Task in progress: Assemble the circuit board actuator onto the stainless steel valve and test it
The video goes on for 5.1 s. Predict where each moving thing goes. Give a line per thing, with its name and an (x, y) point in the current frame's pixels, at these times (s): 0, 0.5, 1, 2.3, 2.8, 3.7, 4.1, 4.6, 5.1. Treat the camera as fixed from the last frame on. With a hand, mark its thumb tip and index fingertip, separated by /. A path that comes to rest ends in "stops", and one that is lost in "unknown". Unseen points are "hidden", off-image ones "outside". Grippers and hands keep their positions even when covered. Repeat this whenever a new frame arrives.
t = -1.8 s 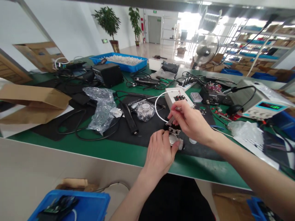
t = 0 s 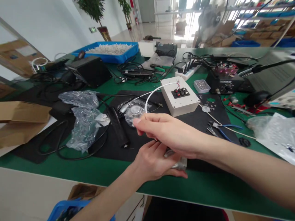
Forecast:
circuit board actuator on steel valve: (176, 160) (175, 159) (173, 142) (175, 141) (175, 140) (173, 141) (181, 151) (174, 139) (195, 129)
silver wrench: hidden (159, 125) (194, 157) (188, 146) (191, 148) (193, 150) (250, 151) (263, 164) hidden
left hand: (186, 176)/(179, 153) (185, 174)/(177, 155) (184, 176)/(179, 147) (183, 175)/(177, 151) (183, 174)/(178, 150) (182, 173)/(174, 147) (194, 137)/(168, 116) (186, 135)/(169, 105) (199, 138)/(178, 84)
right hand: (128, 121)/(146, 136) (140, 124)/(158, 138) (194, 128)/(179, 137) (208, 151)/(203, 159) (194, 149)/(197, 152) (193, 149)/(199, 153) (254, 161)/(249, 149) (260, 168)/(258, 156) (222, 148)/(213, 112)

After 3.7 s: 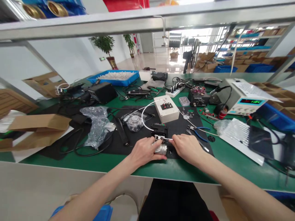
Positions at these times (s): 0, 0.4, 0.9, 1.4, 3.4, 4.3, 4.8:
circuit board actuator on steel valve: (160, 138) (163, 140) (159, 133) (168, 124) hidden (173, 127) (173, 126)
silver wrench: (171, 140) (211, 142) (223, 151) hidden hidden (221, 154) (221, 154)
crumpled white tissue: (110, 126) (110, 126) (110, 126) (110, 126) (111, 127) (168, 157) (174, 156)
left hand: (166, 159)/(161, 142) (170, 131)/(155, 118) (166, 130)/(155, 112) (167, 127)/(159, 100) (112, 122)/(107, 119) (166, 163)/(168, 154) (169, 161)/(173, 153)
right hand: (172, 141)/(176, 144) (215, 148)/(212, 141) (221, 154)/(220, 146) (183, 134)/(182, 116) unknown

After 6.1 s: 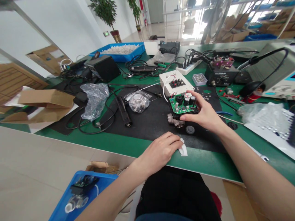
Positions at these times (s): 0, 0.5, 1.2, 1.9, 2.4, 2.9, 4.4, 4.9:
circuit board actuator on steel valve: (182, 109) (182, 109) (180, 103) (181, 108) (179, 109) (179, 111) (178, 109) (168, 105)
crumpled white tissue: (183, 148) (175, 159) (149, 126) (115, 122) (109, 123) stops
left hand: (179, 149)/(184, 145) (166, 161)/(175, 155) (146, 130)/(148, 125) (110, 123)/(111, 122) (126, 124)/(125, 116) (164, 95)/(164, 95) (181, 110)/(176, 93) (168, 99)/(163, 94)
right hand: (179, 118)/(186, 91) (179, 119)/(185, 91) (177, 100)/(184, 91) (177, 113)/(186, 92) (176, 117)/(185, 93) (179, 107)/(182, 97) (181, 105)/(184, 98) (189, 94)/(191, 84)

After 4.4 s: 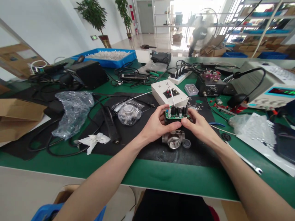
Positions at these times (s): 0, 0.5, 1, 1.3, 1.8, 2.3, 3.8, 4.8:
circuit board actuator on steel valve: (175, 123) (164, 119) (163, 120) stops
left hand: (179, 125)/(171, 106) (164, 113)/(158, 106) (164, 113)/(158, 106) (162, 113)/(161, 109) (161, 114)/(160, 110) (163, 116)/(161, 109) (166, 121)/(161, 108) (166, 119)/(160, 107)
right hand: (179, 120)/(180, 110) (185, 106)/(186, 96) (183, 113)/(183, 104) (175, 84)/(174, 83) (169, 85)/(170, 86) (169, 85)/(171, 86) (170, 86)/(170, 86) (174, 122)/(172, 109)

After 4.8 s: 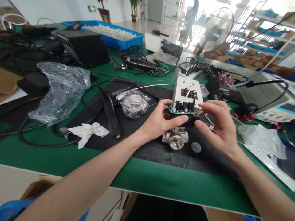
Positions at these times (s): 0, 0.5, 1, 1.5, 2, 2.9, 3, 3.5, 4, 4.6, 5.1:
right hand: (196, 124)/(198, 108) (189, 128)/(194, 111) stops

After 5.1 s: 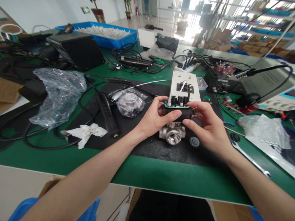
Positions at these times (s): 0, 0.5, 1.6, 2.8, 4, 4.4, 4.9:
left hand: (180, 113)/(170, 100) (180, 112)/(170, 100) (160, 94)/(170, 100) (172, 104)/(170, 100) stops
right hand: (185, 122)/(188, 105) (185, 122)/(188, 105) (187, 121)/(192, 104) (187, 122)/(192, 102) (187, 122)/(193, 102) (187, 122)/(194, 100) (187, 122)/(195, 99)

